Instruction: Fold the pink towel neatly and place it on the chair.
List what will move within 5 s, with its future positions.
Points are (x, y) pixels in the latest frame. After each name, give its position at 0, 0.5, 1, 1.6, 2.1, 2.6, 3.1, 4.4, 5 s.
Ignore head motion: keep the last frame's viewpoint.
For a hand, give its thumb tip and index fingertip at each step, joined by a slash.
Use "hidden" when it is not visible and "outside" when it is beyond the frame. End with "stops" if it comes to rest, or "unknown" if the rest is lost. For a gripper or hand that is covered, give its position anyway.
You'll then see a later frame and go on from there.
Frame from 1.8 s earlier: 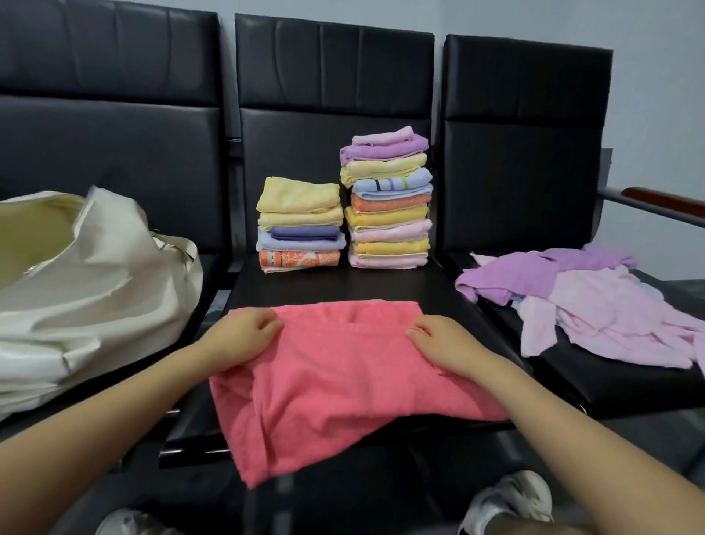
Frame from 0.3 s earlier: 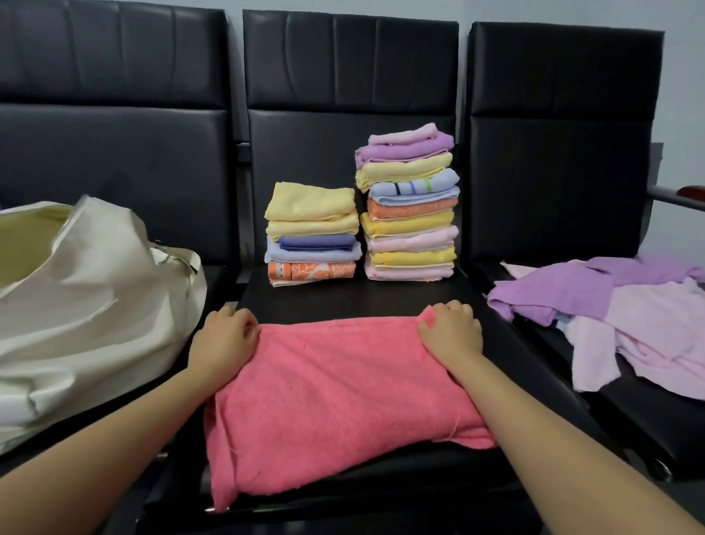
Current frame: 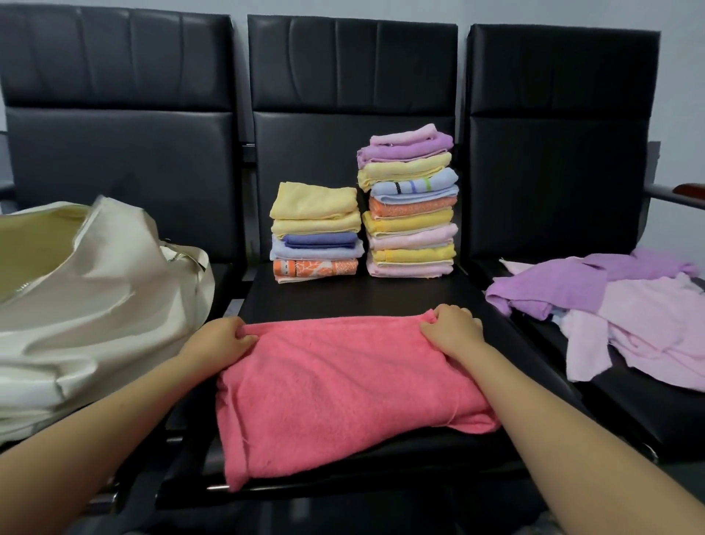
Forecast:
coral pink towel: (344, 389) (359, 296) (374, 242) (374, 367) (369, 382) (363, 361) (371, 365) (362, 366) (363, 343)
left hand: (254, 332)/(242, 339) (220, 169)/(229, 177) (187, 51)/(203, 42) (280, 255)/(276, 256) (276, 278)/(273, 288) (289, 384)/(260, 409) (267, 408)/(223, 442) (221, 404)/(226, 390) (281, 363)/(262, 354)
right hand: (428, 315)/(435, 316) (497, 165)/(489, 180) (523, 64)/(522, 66) (454, 254)/(455, 256) (414, 286)/(420, 268) (355, 378)/(362, 381) (320, 460)/(317, 413) (338, 452)/(329, 438) (436, 367)/(427, 376)

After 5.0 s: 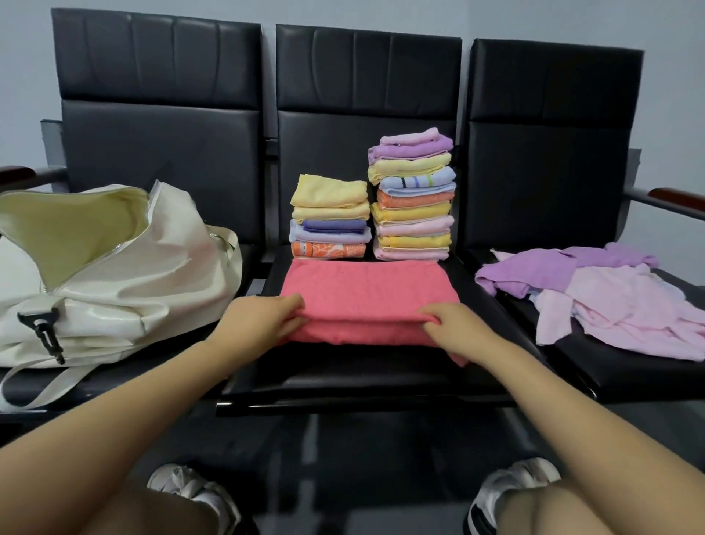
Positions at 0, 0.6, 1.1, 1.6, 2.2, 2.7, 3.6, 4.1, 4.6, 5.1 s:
coral pink towel: (371, 303) (371, 326) (368, 309) (364, 307) (372, 313) (357, 317) (350, 314) (347, 313) (303, 308) (303, 309)
left hand: (308, 313)/(292, 308) (302, 316)/(278, 337) (298, 256)/(297, 264) (290, 264)/(282, 261) (291, 301)/(286, 291) (343, 314)/(342, 298) (353, 309)/(338, 303) (340, 305)/(339, 301) (294, 290)/(289, 297) (282, 301)/(272, 309)
right hand: (428, 324)/(420, 332) (473, 318)/(486, 339) (451, 268)/(450, 283) (440, 271)/(448, 270) (443, 298)/(449, 306) (392, 267)/(386, 259) (383, 312)/(404, 319) (377, 296)/(378, 306) (328, 285)/(321, 289) (294, 310)/(319, 321)

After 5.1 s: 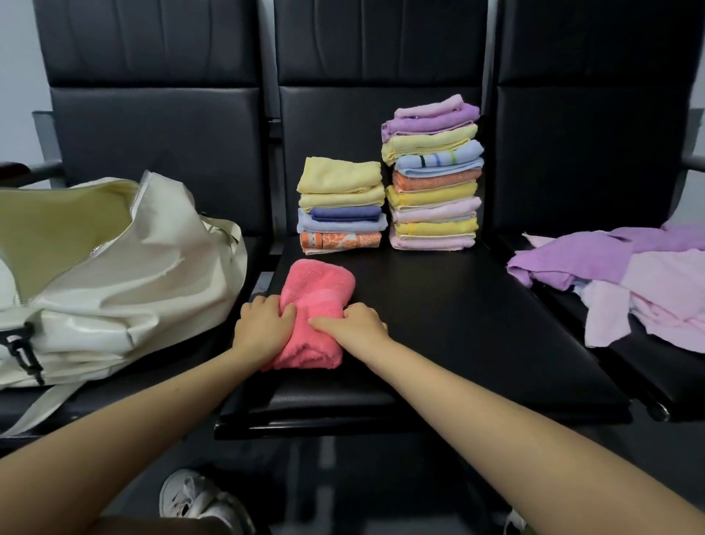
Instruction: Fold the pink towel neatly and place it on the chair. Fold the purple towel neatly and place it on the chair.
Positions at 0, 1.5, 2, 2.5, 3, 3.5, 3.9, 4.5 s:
coral pink towel: (313, 311) (337, 145) (338, 173) stops
purple towel: (595, 255) (595, 255) (595, 255) (595, 255) (575, 258) (572, 237) (534, 124) (391, 297)
left hand: (289, 302)/(279, 311) (305, 134)/(285, 113) (320, 168)/(315, 170) (434, 243)/(431, 236) (565, 277)/(563, 272) (534, 256)/(530, 248) (502, 105)/(526, 124) (353, 247)/(346, 265)
right hand: (301, 315)/(332, 324) (369, 144)/(388, 113) (353, 169)/(364, 170) (518, 252)/(514, 242) (658, 234)/(662, 226) (642, 187)/(640, 192) outside (429, 245)/(437, 254)

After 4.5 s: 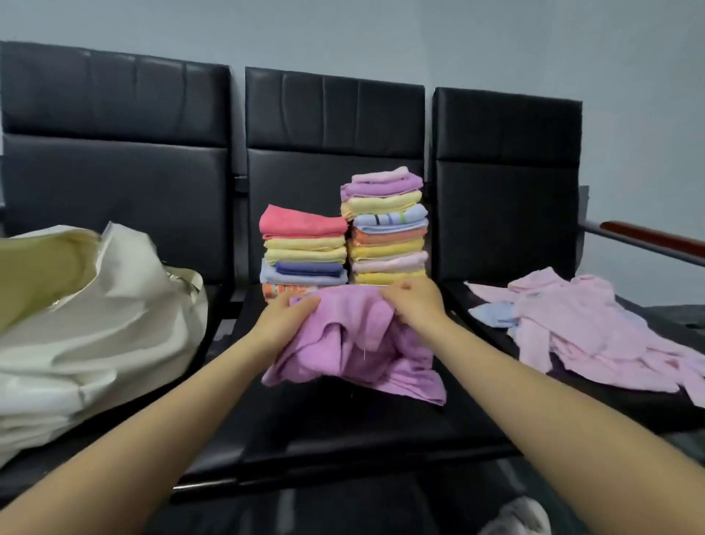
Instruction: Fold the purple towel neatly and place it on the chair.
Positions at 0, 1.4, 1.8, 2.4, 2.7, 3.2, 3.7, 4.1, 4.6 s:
purple towel: (352, 342) (320, 365) (337, 348) (351, 365) (348, 368) (353, 370) (339, 372) (340, 375) (314, 366)
left hand: (319, 298)/(312, 314) (295, 261)/(319, 282) (234, 246)/(261, 256) (252, 279)/(252, 285) (259, 311)/(239, 301) (332, 357)/(313, 390) (315, 311)/(313, 318) (312, 336)/(318, 341) (239, 303)/(240, 302)
right hand: (386, 295)/(394, 304) (332, 335)/(335, 337) (387, 282)/(371, 288) (384, 264)/(384, 256) (374, 311)/(374, 307) (354, 333)/(364, 362) (343, 328)/(341, 336) (339, 316)/(332, 329) (435, 291)/(437, 293)

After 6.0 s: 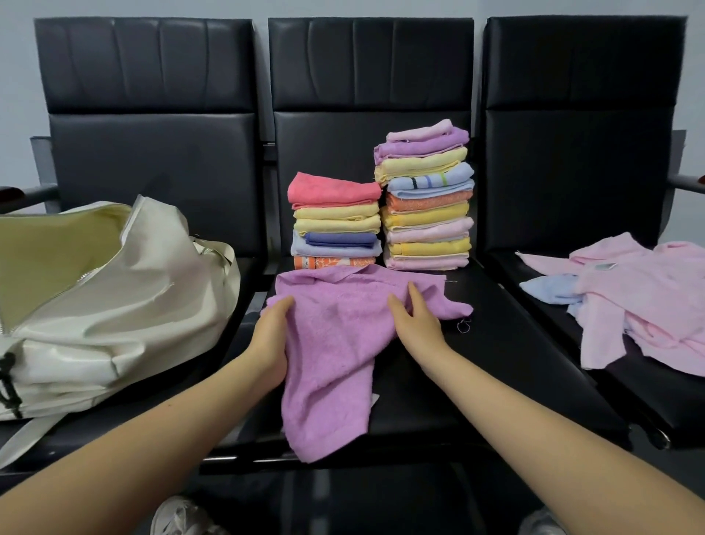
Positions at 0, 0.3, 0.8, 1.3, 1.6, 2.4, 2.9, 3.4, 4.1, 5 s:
purple towel: (339, 336) (335, 339) (363, 336) (373, 334) (373, 334) (367, 332) (359, 325) (360, 326) (381, 380) (383, 373)
left hand: (297, 297)/(302, 300) (294, 300)/(296, 307) (282, 279)/(292, 260) (299, 313)/(304, 310) (332, 362)/(328, 351) (303, 331)/(301, 334) (294, 297)/(289, 320) (318, 319)/(308, 336) (315, 325)/(302, 351) (282, 287)/(288, 294)
right hand: (388, 295)/(404, 283) (368, 331)/(377, 325) (445, 272)/(452, 261) (454, 289)/(464, 279) (374, 391)/(378, 376) (423, 332)/(408, 334) (415, 336)/(414, 325) (409, 316)/(410, 324) (465, 285)/(453, 291) (457, 277)/(464, 287)

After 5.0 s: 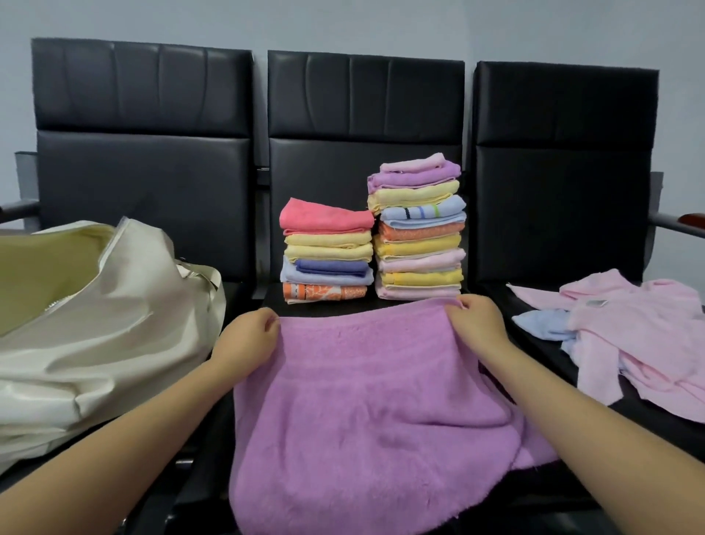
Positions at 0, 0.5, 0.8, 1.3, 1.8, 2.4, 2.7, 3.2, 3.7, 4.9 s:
purple towel: (374, 414) (364, 427) (370, 422) (380, 307) (422, 218) (371, 384) (370, 411) (379, 405) (363, 397) (365, 384)
left hand: (270, 317)/(276, 325) (264, 329)/(259, 331) (270, 336)/(262, 343) (246, 167)/(251, 181) outside/(222, 29) (270, 283)/(277, 284) (277, 304)/(272, 288) (356, 373)/(361, 363) (353, 501)/(353, 468) (245, 374)/(250, 395)
right hand: (452, 311)/(459, 323) (414, 321)/(411, 313) (409, 326)/(419, 325) (505, 142)/(514, 170) outside/(570, 7) (445, 287)/(447, 282) (434, 302)/(433, 299) (418, 357)/(407, 352) (414, 498)/(391, 444) (498, 394)/(506, 413)

